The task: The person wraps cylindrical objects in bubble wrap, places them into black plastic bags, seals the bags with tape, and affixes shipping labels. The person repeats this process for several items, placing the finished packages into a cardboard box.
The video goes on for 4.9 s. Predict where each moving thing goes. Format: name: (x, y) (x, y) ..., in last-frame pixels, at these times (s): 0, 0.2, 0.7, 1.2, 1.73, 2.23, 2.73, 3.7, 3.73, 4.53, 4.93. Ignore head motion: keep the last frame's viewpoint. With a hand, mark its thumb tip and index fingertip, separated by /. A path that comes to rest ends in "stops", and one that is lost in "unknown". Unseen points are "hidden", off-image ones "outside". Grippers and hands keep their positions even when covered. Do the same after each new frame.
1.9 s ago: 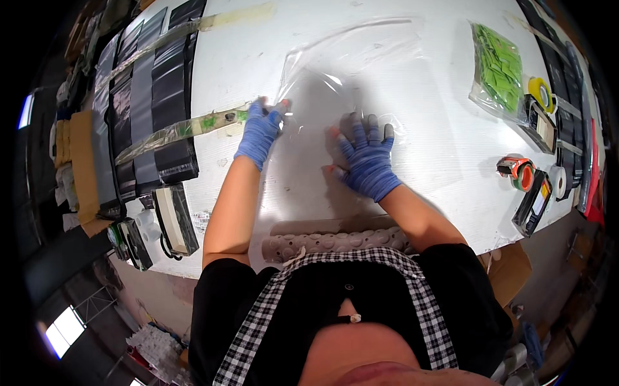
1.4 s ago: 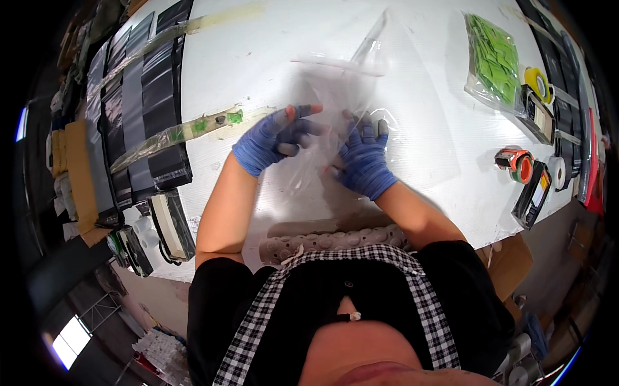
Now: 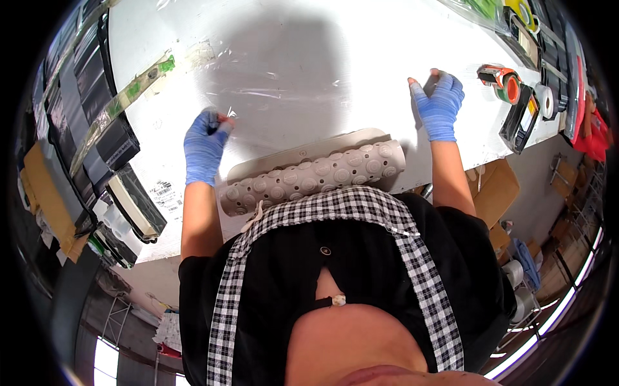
rolled beige bath mat: (313, 174) (313, 174) (313, 174) (313, 174) (313, 174) (313, 174) (313, 174) (281, 79) (279, 74) (303, 102) (336, 144)
clear plastic bag: (314, 101) (312, 113) (313, 146) (313, 153) (314, 154) (309, 160) (308, 163) (277, 80) (275, 75) (300, 105) (334, 147)
left hand: (231, 124)/(222, 114) (191, 112)/(196, 108) (212, 152)/(214, 148) (214, 169)/(205, 154) (216, 179)/(202, 163) (221, 186)/(202, 172) (209, 195)/(191, 185) (267, 93)/(258, 57) (265, 85)/(254, 49) (294, 114)/(278, 86) (329, 167)/(317, 120)
right hand: (409, 83)/(434, 72) (411, 77)/(420, 75) (398, 110)/(417, 82) (399, 124)/(420, 93) (399, 123)/(421, 96) (400, 123)/(422, 99) (403, 164)/(410, 153) (295, 98)/(288, 67) (291, 89)/(286, 58) (315, 112)/(310, 78) (334, 126)/(335, 100)

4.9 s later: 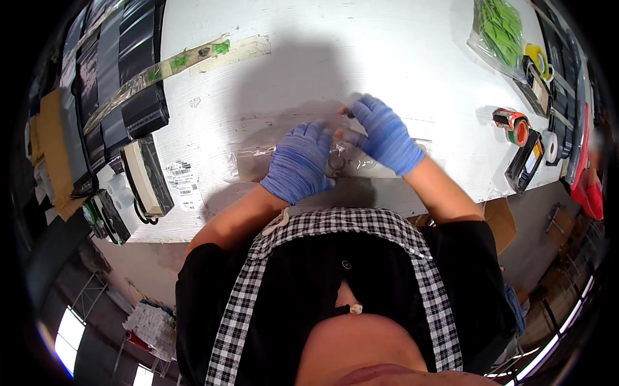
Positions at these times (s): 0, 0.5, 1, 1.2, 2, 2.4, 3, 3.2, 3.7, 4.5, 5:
rolled beige bath mat: (338, 159) (342, 158) (342, 147) (334, 143) (327, 125) (327, 71) (358, 75) (359, 83) (431, 139) (371, 166) (367, 164)
clear plastic bag: (338, 154) (341, 152) (344, 145) (335, 144) (322, 129) (315, 72) (346, 72) (350, 79) (433, 139) (373, 169) (368, 167)
black plastic mailer bag: hidden hidden hidden hidden (143, 74) (143, 74) (154, 70) (159, 89) (204, 28) (306, 59) (327, 58)
left hand: (329, 176)/(325, 130) (339, 174)/(333, 127) (335, 166)/(327, 128) (331, 165)/(320, 125) (203, 112)/(199, 113) (137, 126)/(130, 112) (157, 111)/(154, 101) (144, 100)/(141, 93) (96, 83)/(79, 64) (325, 98)/(326, 88) (343, 106)/(341, 100)
right hand: (340, 134)/(344, 112) (340, 94)/(347, 91) (478, 267)/(480, 269) (459, 235)/(470, 232) (355, 131)/(369, 97) (387, 103)/(384, 58) (391, 137)/(408, 97) (392, 147)/(410, 106) (417, 206)/(427, 165) (383, 220)/(403, 184) (371, 220)/(395, 178)

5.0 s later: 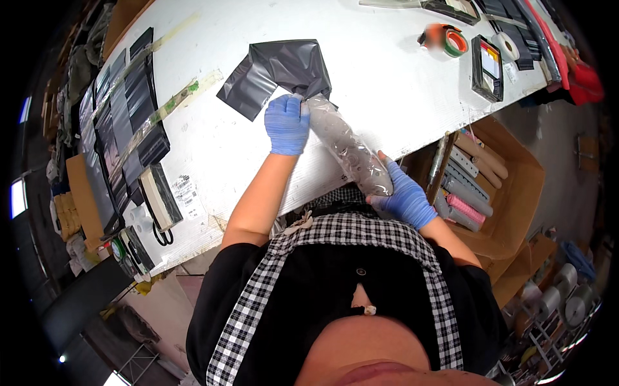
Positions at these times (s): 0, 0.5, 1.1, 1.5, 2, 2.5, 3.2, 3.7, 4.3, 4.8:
rolled beige bath mat: (349, 148) (347, 127) (329, 129) (344, 170) (338, 161) (333, 144) (330, 156) (339, 163) (342, 161) (341, 131)
clear plastic bag: (349, 148) (347, 127) (329, 129) (344, 171) (338, 161) (335, 148) (333, 160) (339, 163) (342, 161) (341, 131)
black plastic mailer bag: (279, 70) (281, 55) (279, 40) (312, 98) (288, 98) (302, 73) (297, 69) (295, 72) (300, 81) (298, 71)
small white paper slip: hidden hidden hidden hidden hidden hidden (440, 107) (325, 138) hidden hidden
left hand: (305, 102)/(301, 97) (300, 86)/(295, 81) (292, 79)/(288, 79) (318, 169)/(315, 160) (236, 34)/(264, 34) (276, 103)/(268, 97) (301, 134)/(300, 119) (308, 131)/(300, 122) (312, 137)/(302, 128) (316, 141)/(314, 136)
right hand: (368, 198)/(380, 150) (368, 182)/(381, 137) (324, 73)/(333, 68) (357, 155)/(360, 150) (335, 179)/(344, 138) (396, 119)/(403, 107) (442, 104)/(439, 104) (328, 130)/(335, 124) (369, 183)/(367, 169) (342, 172)/(338, 155)

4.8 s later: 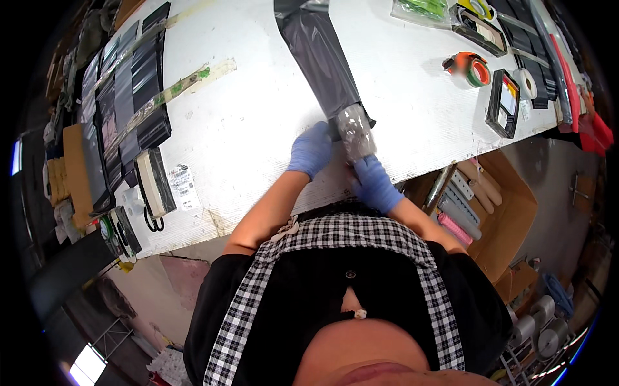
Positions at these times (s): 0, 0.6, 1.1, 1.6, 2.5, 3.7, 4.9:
black plastic mailer bag: (319, 58) (304, 57) (305, 127) (306, 146) (307, 150) (321, 140) (297, 162)
left hand: (327, 135)/(325, 129) (315, 116)/(309, 116) (308, 195)/(306, 189) (301, 209)/(301, 200) (294, 186)/(299, 184) (315, 190)/(321, 187) (244, 202)/(234, 201)
right hand: (348, 171)/(346, 154) (318, 109)/(320, 106) (341, 180)/(349, 162) (297, 212)/(300, 205) (337, 184)/(329, 185) (348, 178)/(341, 176) (300, 211)/(298, 198)

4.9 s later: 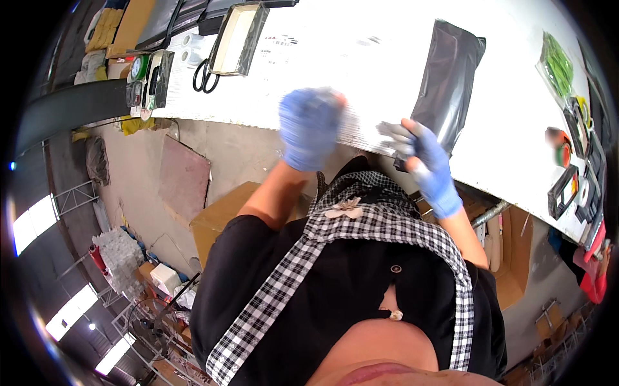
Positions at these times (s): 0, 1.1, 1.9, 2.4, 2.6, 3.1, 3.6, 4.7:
black plastic mailer bag: (446, 92) (446, 92) (446, 92) (446, 92) (458, 90) (451, 97) (444, 103) (432, 143)
white shipping label: (278, 50) (436, 131) (416, 146) (450, 85) (448, 82) (430, 102) (415, 100) (426, 118)
orange tape dispenser: (559, 146) (559, 146) (559, 146) (559, 146) (559, 146) (559, 146) (541, 136) (402, 216)
left hand: (336, 105)/(333, 94) (397, 154)/(396, 154) (367, 155)/(365, 151) (323, 105)/(322, 84) (433, 110)/(441, 81) (406, 151)/(406, 108) (401, 173)/(389, 123) (378, 170)/(377, 172)
right hand: (408, 149)/(407, 136) (430, 153)/(432, 141) (448, 147)/(442, 146) (473, 114)/(469, 106) (465, 116)/(470, 95) (456, 173)/(462, 153) (543, 142)/(547, 135) (396, 227)/(416, 209)

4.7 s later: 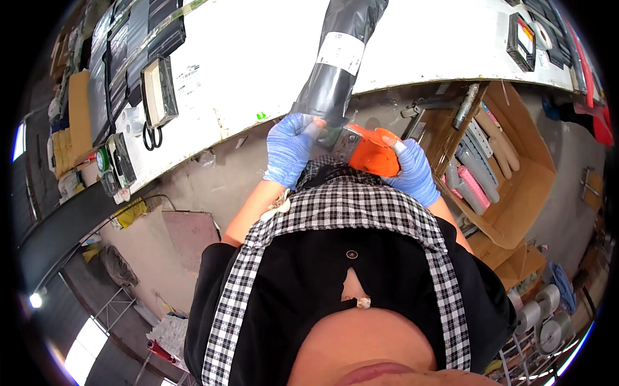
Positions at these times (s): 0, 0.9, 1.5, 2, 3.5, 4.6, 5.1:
black plastic mailer bag: (339, 60) (341, 55) (299, 52) (338, 58) (320, 48) (314, 13) (306, 15)
white shipping label: (340, 52) (342, 55) hidden hidden (341, 30) (322, 28) (311, 25)
orange tape dispenser: (369, 152) (362, 136) (294, 118) (317, 121) (418, 135) (426, 27) (426, 27)
left hand: (321, 123)/(323, 126) (334, 135)/(310, 111) (291, 129)/(277, 117) (323, 120)/(304, 112) (285, 112)/(262, 103) (283, 91)/(280, 87) (307, 104)/(279, 72)
right hand: (380, 171)/(384, 139) (368, 150)/(373, 127) (313, 139)/(315, 103) (335, 149)/(326, 107) (425, 134)/(421, 115) (296, 88)/(280, 60) (296, 75)/(270, 57)

